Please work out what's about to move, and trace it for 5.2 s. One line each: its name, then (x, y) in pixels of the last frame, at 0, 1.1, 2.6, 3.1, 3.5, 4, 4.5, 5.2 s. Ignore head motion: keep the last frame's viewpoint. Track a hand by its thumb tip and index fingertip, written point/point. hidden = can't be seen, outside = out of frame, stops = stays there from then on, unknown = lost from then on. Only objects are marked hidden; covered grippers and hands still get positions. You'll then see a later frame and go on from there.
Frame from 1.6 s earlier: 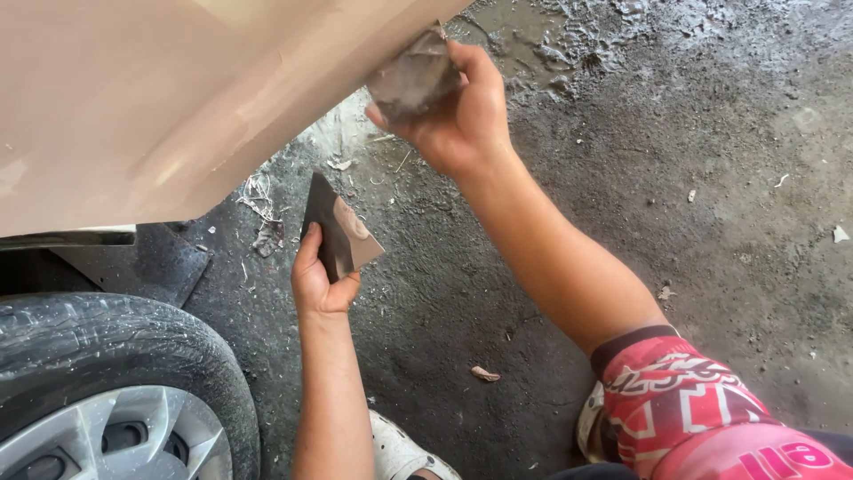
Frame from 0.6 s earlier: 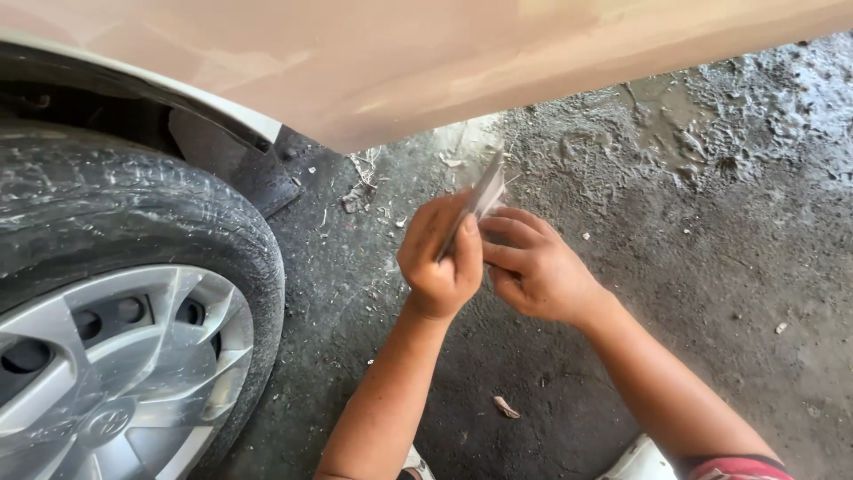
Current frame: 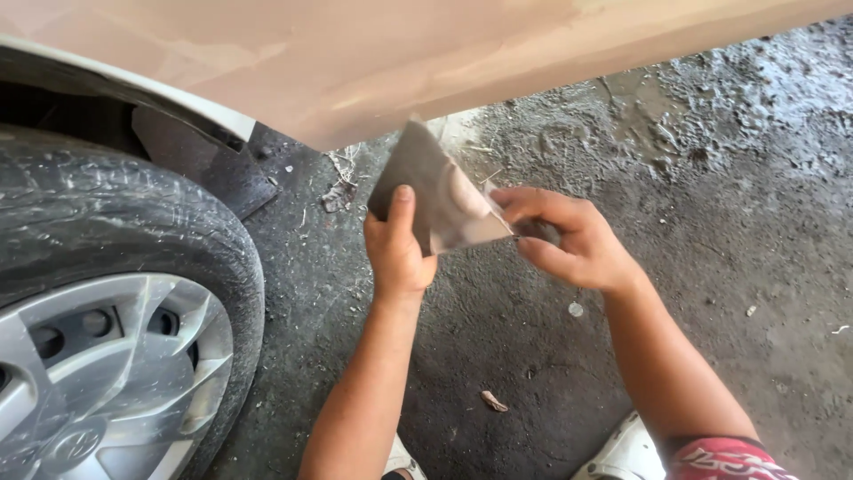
large metal putty spreader with pink filler: (433, 195) (472, 197) (43, 231) (29, 230) (42, 225) (53, 225) (59, 227) (261, 218)
small metal putty scraper: (530, 229) hidden hidden (281, 123) (293, 149) (308, 182) (306, 137) (314, 259)
left hand: (402, 192)/(408, 169) (453, 214)/(454, 193) outside/(3, 212) outside outside/(9, 213) (7, 257)/(13, 209) (13, 256)/(17, 208) (231, 224)/(239, 193)
right hand: (521, 247)/(506, 218) (499, 235)/(494, 223) (250, 166)/(286, 124) (266, 162)/(298, 115) (262, 200)/(276, 147) (307, 216)/(286, 170) (309, 185)/(275, 147) (330, 302)/(288, 276)

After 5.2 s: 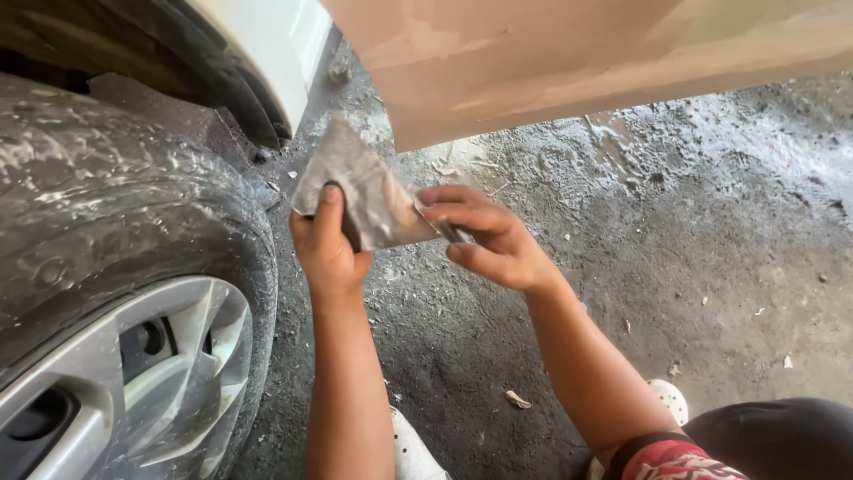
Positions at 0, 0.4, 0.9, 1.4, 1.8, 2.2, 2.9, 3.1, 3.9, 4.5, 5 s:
large metal putty spreader with pink filler: (357, 193) (350, 173) (377, 163) (315, 170) (317, 164) (320, 166) (334, 170) (331, 167) (319, 165) (315, 166) (361, 187)
small metal putty scraper: (440, 224) (507, 187) (458, 190) (511, 105) (506, 127) (511, 100) (519, 151) (497, 128) (470, 149) (490, 138) (456, 226)
left hand: (334, 194)/(333, 169) (328, 180)/(325, 160) (360, 181)/(359, 171) (299, 188)/(286, 171) (297, 184)/(287, 168) (300, 182)/(292, 165) (308, 176)/(304, 153) (303, 176)/(300, 153) (288, 174)/(285, 152) (284, 172)/(284, 153) (330, 188)/(331, 162)
right hand: (445, 264)/(415, 237) (493, 207)/(491, 171) (451, 233)/(439, 195) (481, 137)/(486, 98) (489, 171)/(485, 120) (481, 138)/(479, 95) (564, 140)/(521, 110) (544, 114)/(502, 92) (514, 135)/(476, 112) (550, 121)/(510, 95) (462, 233)/(437, 205)

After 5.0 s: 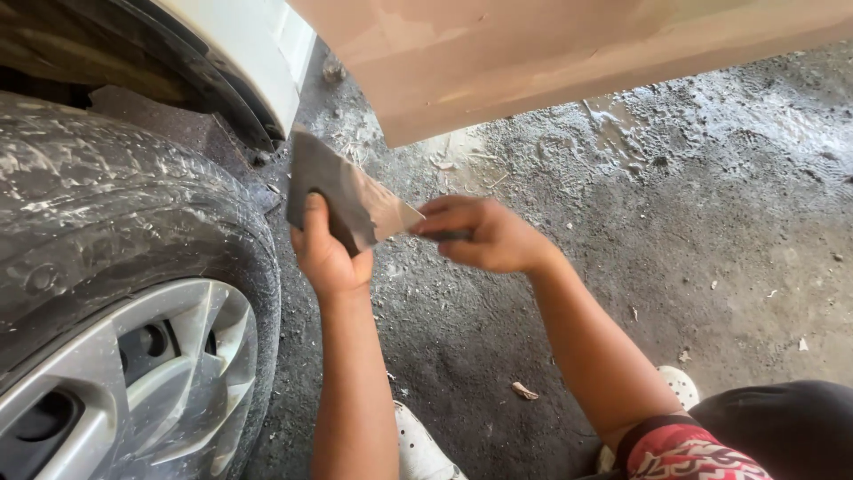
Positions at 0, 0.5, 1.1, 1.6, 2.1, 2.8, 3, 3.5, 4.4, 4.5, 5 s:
large metal putty spreader with pink filler: (346, 196) (327, 187) (335, 186) (328, 172) (413, 200) (540, 192) (575, 171) (606, 156) (609, 193) (628, 185) (702, 213)
small metal putty scraper: (443, 231) (462, 136) (495, 170) (559, 87) (527, 240) (671, 205) (700, 198) (622, 230) (688, 198) (687, 216) (666, 206)
left hand: (314, 200)/(316, 172) (292, 190)/(294, 166) (302, 196)/(293, 170) (303, 186)/(294, 162) (393, 209)/(391, 176) (530, 188)/(514, 165) (569, 175)/(552, 164) (603, 164)/(586, 158) (601, 177)/(597, 166) (619, 162)/(615, 149) (706, 187)/(689, 187)
right hand: (449, 238)/(423, 211) (455, 149)/(473, 101) (492, 196)/(494, 160) (505, 126)/(538, 63) (547, 276)/(521, 226) (649, 207)/(652, 168) (690, 238)/(696, 187) (626, 262)/(605, 229) (697, 220)/(686, 191) (702, 221)/(688, 191) (685, 210)/(674, 193)

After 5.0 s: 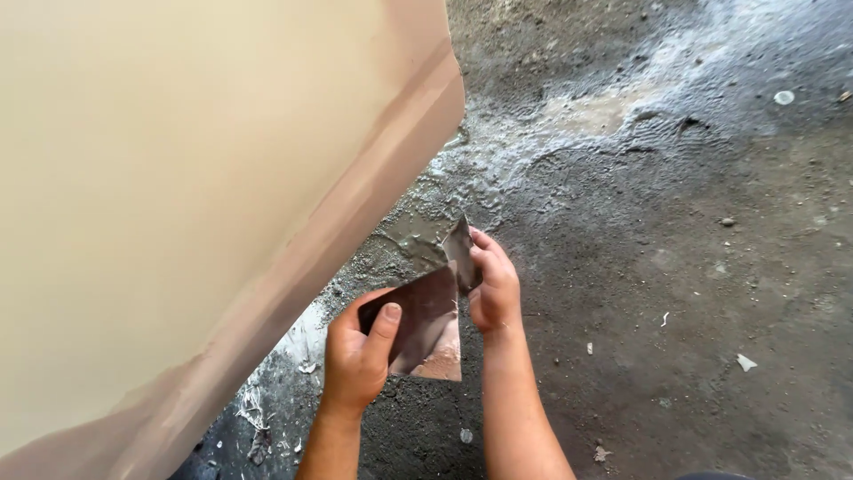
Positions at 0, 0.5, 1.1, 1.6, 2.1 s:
large metal putty spreader with pink filler: (417, 324) (427, 290) (408, 297) (372, 360) hidden
small metal putty scraper: (461, 256) (455, 244) (463, 234) (455, 200) (347, 373)
left hand: (392, 309)/(400, 295) (405, 271)/(410, 267) (398, 292)/(403, 281) (359, 355)/(368, 344) unknown
right hand: (478, 251)/(468, 231) (472, 239)/(461, 222) (483, 230)/(470, 211) (467, 202)/(459, 177) (383, 400)/(351, 375)

